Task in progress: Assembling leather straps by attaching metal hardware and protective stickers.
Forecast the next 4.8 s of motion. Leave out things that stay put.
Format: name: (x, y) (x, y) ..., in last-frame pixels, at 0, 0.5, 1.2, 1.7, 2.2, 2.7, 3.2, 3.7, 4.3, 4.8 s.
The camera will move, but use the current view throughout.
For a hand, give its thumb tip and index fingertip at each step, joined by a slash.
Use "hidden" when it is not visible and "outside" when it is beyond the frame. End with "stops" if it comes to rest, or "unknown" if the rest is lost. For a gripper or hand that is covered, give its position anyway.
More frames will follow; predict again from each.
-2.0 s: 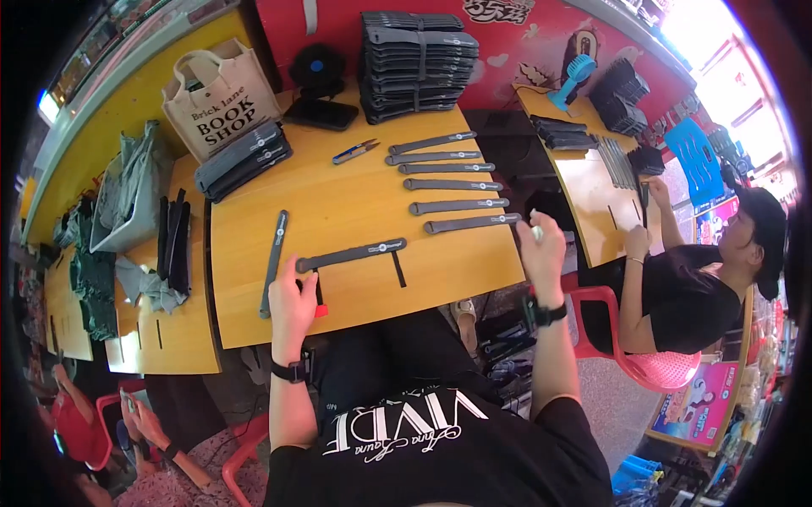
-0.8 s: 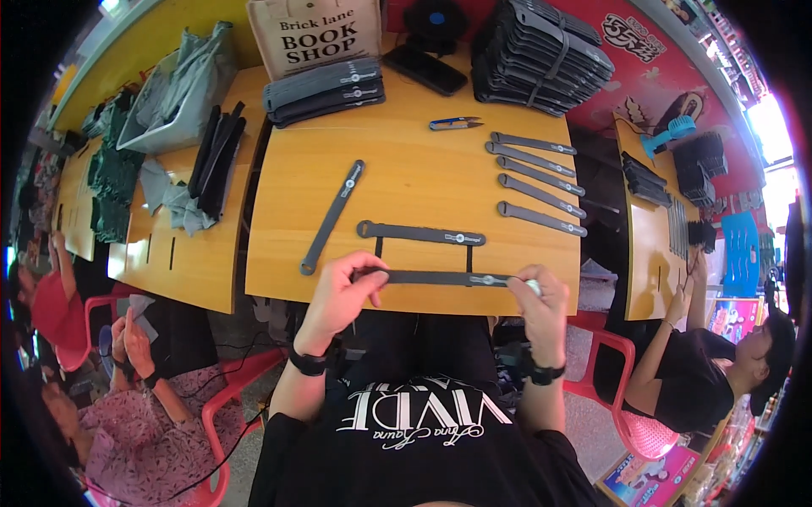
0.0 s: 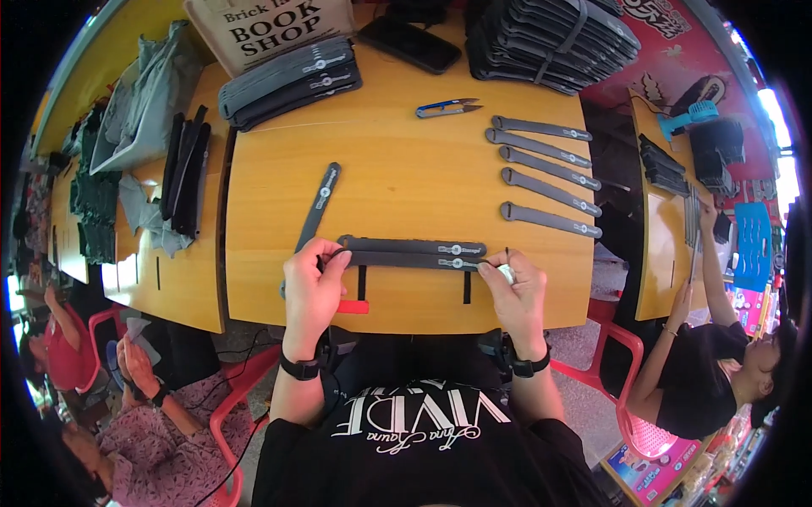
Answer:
left hand: (346, 254)/(343, 256) (342, 250)/(340, 253) (337, 250)/(336, 253) (348, 251)/(343, 253) (349, 249)/(344, 251) (344, 249)/(339, 252) (345, 248)/(339, 250) (342, 244)/(335, 247) (345, 249)/(336, 243) (344, 240)/(329, 232)
right hand: (483, 265)/(487, 269) (479, 260)/(486, 264) (475, 261)/(485, 262) (481, 258)/(489, 262) (483, 257)/(490, 261) (479, 257)/(488, 260) (481, 258)/(491, 259) (484, 260)/(490, 258) (483, 263)/(489, 257) (484, 259)/(486, 251)

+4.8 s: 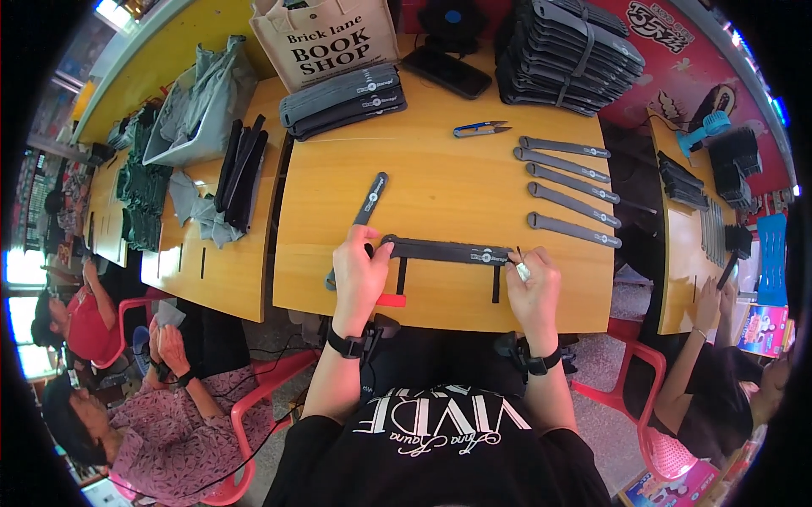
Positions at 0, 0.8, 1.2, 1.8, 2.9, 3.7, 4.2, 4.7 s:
gray strap with white logo: hidden (430, 357) (431, 338) (425, 345) (444, 330) (436, 340) (439, 355) (434, 369)
left hand: (387, 243)/(374, 236) (429, 286)/(467, 273) (442, 307)/(456, 308) (437, 304)/(449, 309) (450, 323)/(449, 329) (444, 316)/(455, 311) (450, 323)/(454, 324) (457, 334)/(460, 337)
right hand: (512, 266)/(515, 259) (450, 343)/(448, 333) (462, 331)/(465, 317) (462, 330)/(463, 327) (466, 331)/(463, 330) (466, 330)/(477, 330) (462, 331)/(477, 339) (470, 346)/(476, 348)

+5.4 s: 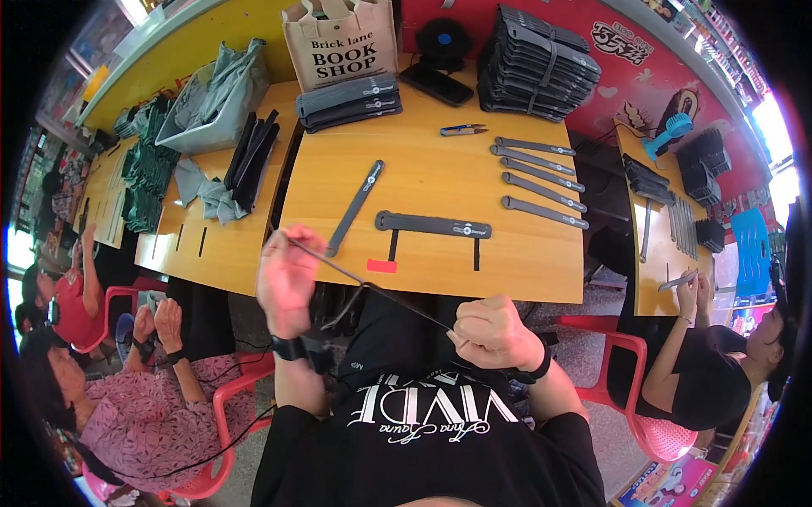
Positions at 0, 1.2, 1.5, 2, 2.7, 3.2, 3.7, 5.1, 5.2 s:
gray strap with white logo: (368, 285) (430, 280) (428, 253) (428, 242) stops
gray strap with white logo: (355, 298) (346, 297) (350, 277) (355, 279) (357, 279) (354, 236) (350, 239) (349, 236) (348, 233)
left hand: (276, 235)/(286, 237) (371, 276)/(372, 267) (373, 247)/(370, 238) (375, 234)/(371, 227) (374, 234)/(369, 226) (382, 234)/(374, 228) (377, 237)/(370, 226) (372, 236)/(365, 222) (373, 235)/(364, 216)
right hand: (456, 339)/(472, 338) (497, 287)/(504, 290) (491, 261)/(496, 260) (488, 253)/(493, 248) (487, 252)/(492, 246) (492, 251)/(497, 248) (492, 250)/(496, 248) stops

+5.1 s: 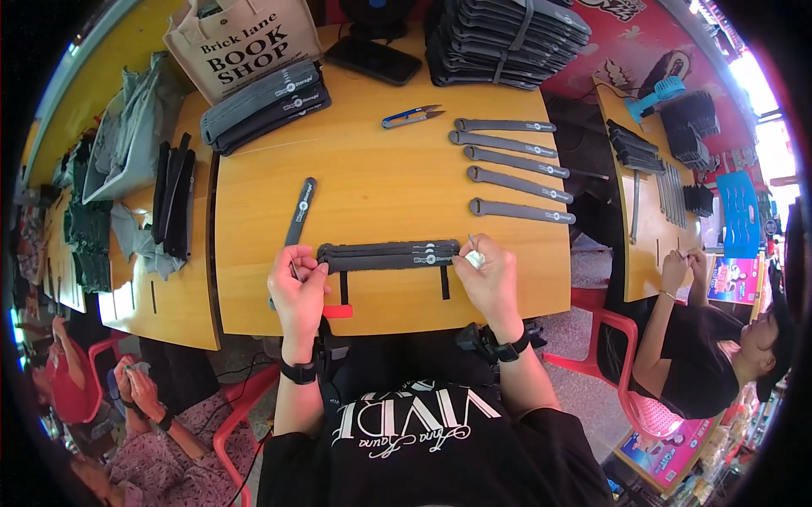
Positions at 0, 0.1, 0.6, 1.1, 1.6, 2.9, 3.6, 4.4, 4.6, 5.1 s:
gray strap with white logo: (296, 271) (294, 269) (402, 369) (413, 353) (403, 324) (385, 272) stops
left hand: (322, 265)/(311, 251) (323, 265)/(309, 243) (428, 378)/(407, 273) (363, 358)/(369, 355) (342, 331)/(346, 313) (320, 270)/(312, 259) (327, 269)/(315, 258) (328, 267)/(318, 260) (318, 268)/(308, 262) (320, 265)/(308, 257)
right hand: (460, 258)/(466, 258) (460, 255)/(466, 257) (421, 356)/(412, 343) (484, 328)/(490, 331) (474, 304)/(478, 299) (456, 268)/(460, 264) (464, 265)/(468, 262) (469, 264)/(473, 263) (459, 268)/(464, 264) (459, 263)/(462, 264)

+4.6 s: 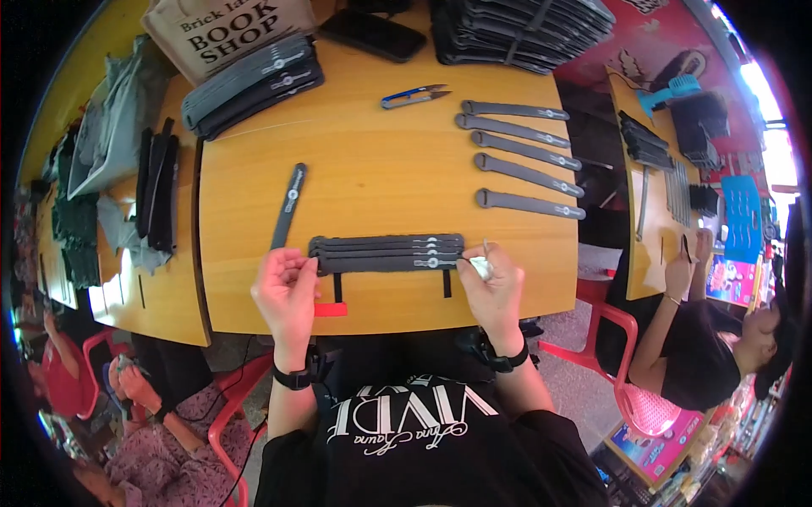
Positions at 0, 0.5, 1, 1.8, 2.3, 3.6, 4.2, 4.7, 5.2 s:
gray strap with white logo: (283, 224) (283, 224) (283, 224) (419, 342) (394, 297) (388, 270) stops
left hand: (313, 260)/(302, 253) (315, 256)/(302, 248) (286, 235)/(266, 224) (380, 342)/(373, 338) (323, 296)/(327, 299) (319, 274)/(318, 282) (328, 269)/(325, 276) (328, 271)/(321, 273) (322, 266)/(313, 267)
right hand: (465, 262)/(470, 258) (465, 256)/(468, 258) (468, 244)/(471, 245) (465, 343)/(471, 342) (475, 292)/(481, 292) (464, 265)/(472, 264) unknown

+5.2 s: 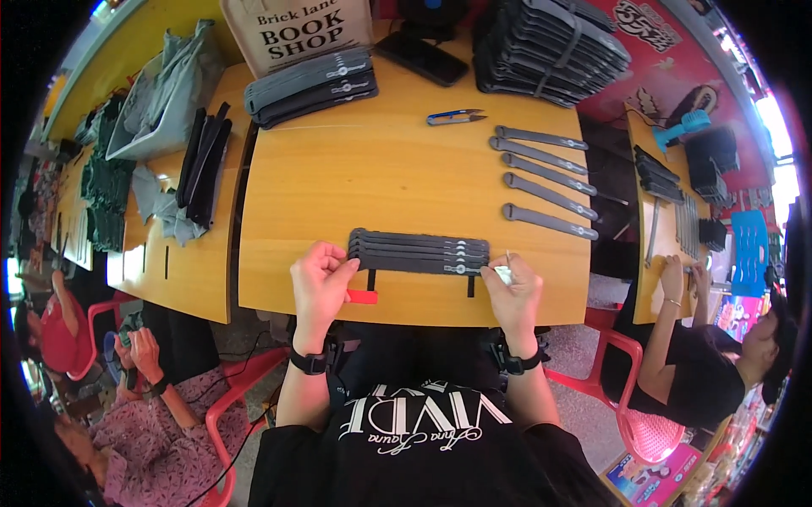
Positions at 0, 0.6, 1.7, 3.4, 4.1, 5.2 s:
gray strap with white logo: (551, 222) (551, 222) (551, 213) (575, 349) (426, 344) (419, 274)
gray strap with white logo: (551, 196) (551, 196) (551, 196) (569, 242) stops
left hand: (353, 259)/(344, 259) (388, 295)/(378, 261) (332, 267)/(338, 260) (526, 265)/(541, 254) (340, 331)/(346, 326) (348, 268)/(344, 257)
right hand: (487, 269)/(495, 270) (461, 292)/(464, 283) (592, 249)/(596, 249) (559, 400)/(574, 398) (518, 348)/(522, 349) (489, 280)/(498, 284)

